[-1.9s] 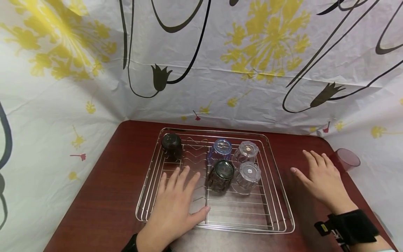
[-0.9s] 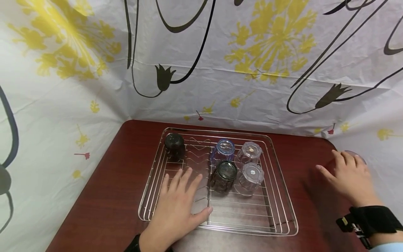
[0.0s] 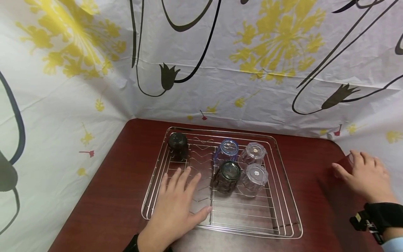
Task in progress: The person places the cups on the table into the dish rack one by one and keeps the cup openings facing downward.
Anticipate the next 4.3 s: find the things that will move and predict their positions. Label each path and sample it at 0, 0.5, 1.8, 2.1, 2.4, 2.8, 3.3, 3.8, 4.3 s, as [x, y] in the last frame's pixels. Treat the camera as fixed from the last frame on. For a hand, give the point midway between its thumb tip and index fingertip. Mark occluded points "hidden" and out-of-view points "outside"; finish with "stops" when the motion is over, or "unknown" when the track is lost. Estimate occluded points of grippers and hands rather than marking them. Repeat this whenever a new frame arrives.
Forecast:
translucent pink cup: [350, 165] [350, 165] [350, 165] [350, 165] [344, 163] [344, 164] [342, 165] [341, 165] [338, 165]
right hand: [350, 157] [350, 156] [347, 156] [350, 156] [355, 160] [355, 160] [350, 158] [346, 157] [339, 158]

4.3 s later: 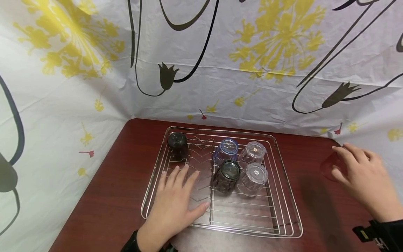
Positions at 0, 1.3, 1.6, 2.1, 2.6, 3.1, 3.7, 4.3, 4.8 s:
translucent pink cup: [337, 166] [301, 173] [288, 175] [269, 174] [255, 181] [238, 189] [222, 197] [218, 197] [218, 196]
left hand: [205, 188] [205, 187] [206, 188] [208, 189] [212, 190] [214, 191] [217, 195] stops
right hand: [339, 157] [302, 166] [292, 168] [270, 168] [253, 177] [235, 187] [220, 199] [219, 204] [224, 203]

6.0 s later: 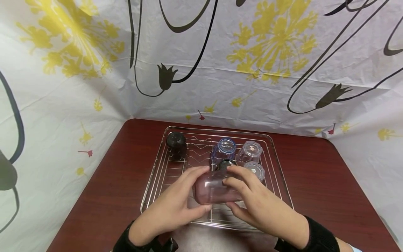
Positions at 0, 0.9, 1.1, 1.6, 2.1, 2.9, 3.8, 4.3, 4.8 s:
translucent pink cup: [216, 188] [211, 189] [209, 189] [198, 181] [182, 167] [175, 161] stops
left hand: [212, 188] [220, 189] [221, 191] [211, 182] [195, 166] [184, 158] [183, 156] [183, 158] [185, 160]
right hand: [228, 193] [223, 190] [222, 190] [232, 183] [247, 176] [268, 173] [273, 175] stops

